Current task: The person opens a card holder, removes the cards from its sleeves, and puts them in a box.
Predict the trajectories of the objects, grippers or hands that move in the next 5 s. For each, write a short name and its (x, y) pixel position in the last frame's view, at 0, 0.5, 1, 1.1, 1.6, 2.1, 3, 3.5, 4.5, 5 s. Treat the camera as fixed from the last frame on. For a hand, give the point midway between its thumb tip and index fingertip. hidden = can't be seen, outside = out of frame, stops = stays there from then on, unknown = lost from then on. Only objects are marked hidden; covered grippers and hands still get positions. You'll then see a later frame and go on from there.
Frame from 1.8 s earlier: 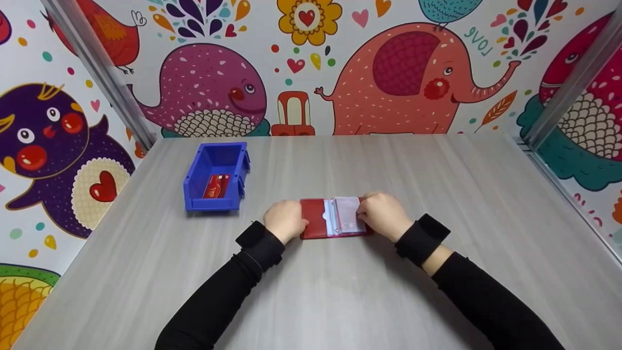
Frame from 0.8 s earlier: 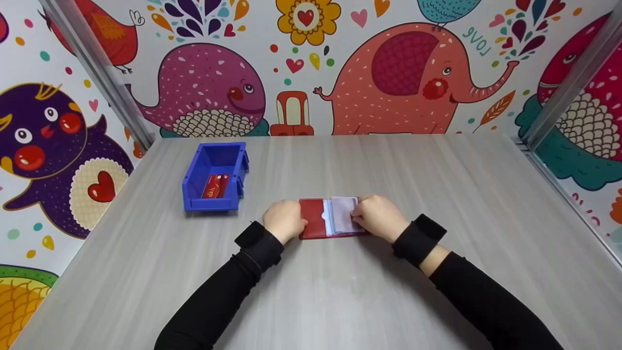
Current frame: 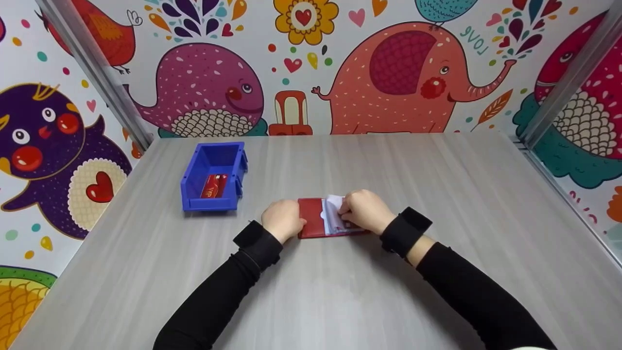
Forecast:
left hand: (300, 224) (300, 222) (309, 216) (317, 220) (334, 232) (333, 229) (328, 228) (320, 227) (303, 230) (304, 232)
right hand: (340, 220) (339, 219) (340, 220) (340, 220) (342, 223) (344, 224) (347, 215) (349, 202) (350, 208) (352, 214)

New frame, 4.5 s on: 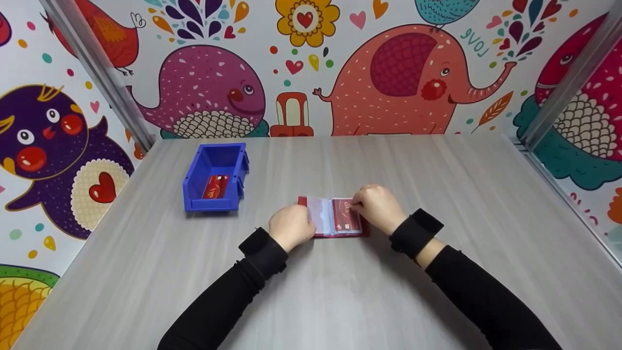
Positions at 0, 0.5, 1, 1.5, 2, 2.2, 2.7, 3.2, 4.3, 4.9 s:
left hand: (304, 230) (305, 233) (304, 233) (302, 232) (304, 230) (308, 228) (325, 221) (329, 224) (332, 226) (334, 225)
right hand: (351, 209) (353, 215) (352, 216) (352, 218) stops

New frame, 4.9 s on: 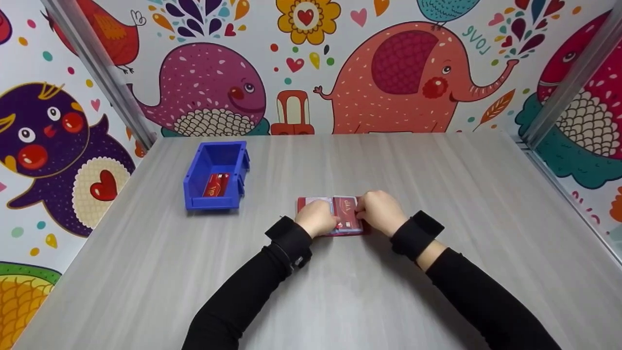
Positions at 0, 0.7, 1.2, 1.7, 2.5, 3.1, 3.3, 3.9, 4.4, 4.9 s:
red VIP card: (345, 213) (344, 213) (342, 213) (337, 212) (334, 211) (321, 207) (312, 199) (262, 171) (230, 163) (215, 173)
left hand: (334, 223) (332, 224) (331, 224) (322, 224) (316, 223) (299, 218) (291, 212) (242, 190) (214, 179) (200, 192)

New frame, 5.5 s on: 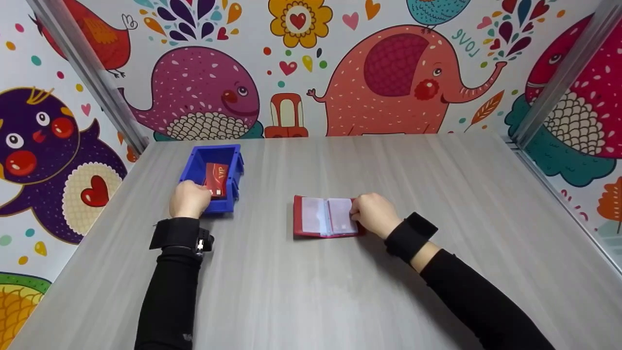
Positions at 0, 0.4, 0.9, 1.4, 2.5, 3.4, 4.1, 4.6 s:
left hand: (204, 196) (200, 194) (199, 194) (214, 192) (302, 216) (301, 231) stops

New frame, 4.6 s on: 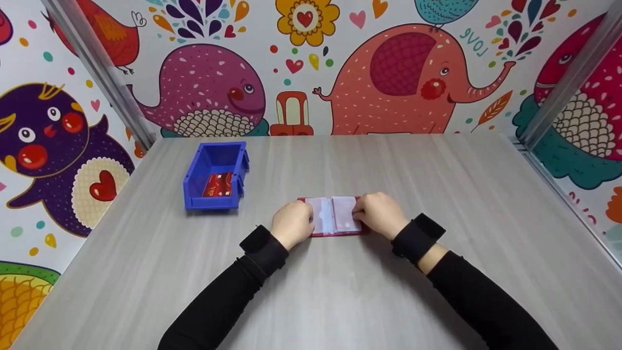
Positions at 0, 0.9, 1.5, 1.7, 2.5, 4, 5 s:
left hand: (306, 228) (306, 228) (306, 228) (306, 228) (307, 228) (328, 229) (328, 229)
right hand: (354, 218) (359, 226) (354, 228) (353, 227) (342, 226) stops

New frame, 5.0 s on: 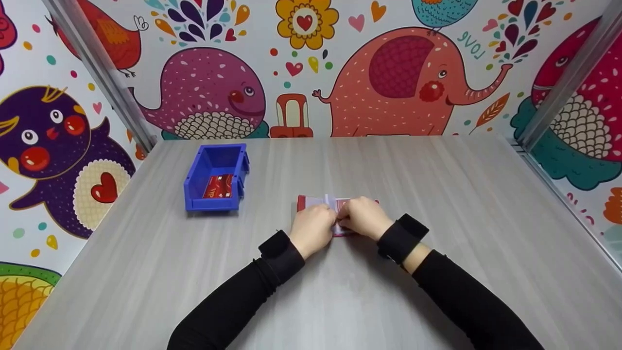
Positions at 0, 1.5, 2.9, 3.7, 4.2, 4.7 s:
left hand: (328, 230) (305, 227) (302, 233) (305, 228) stops
right hand: (339, 227) (347, 227) (348, 227) (346, 227) (349, 215) (354, 217)

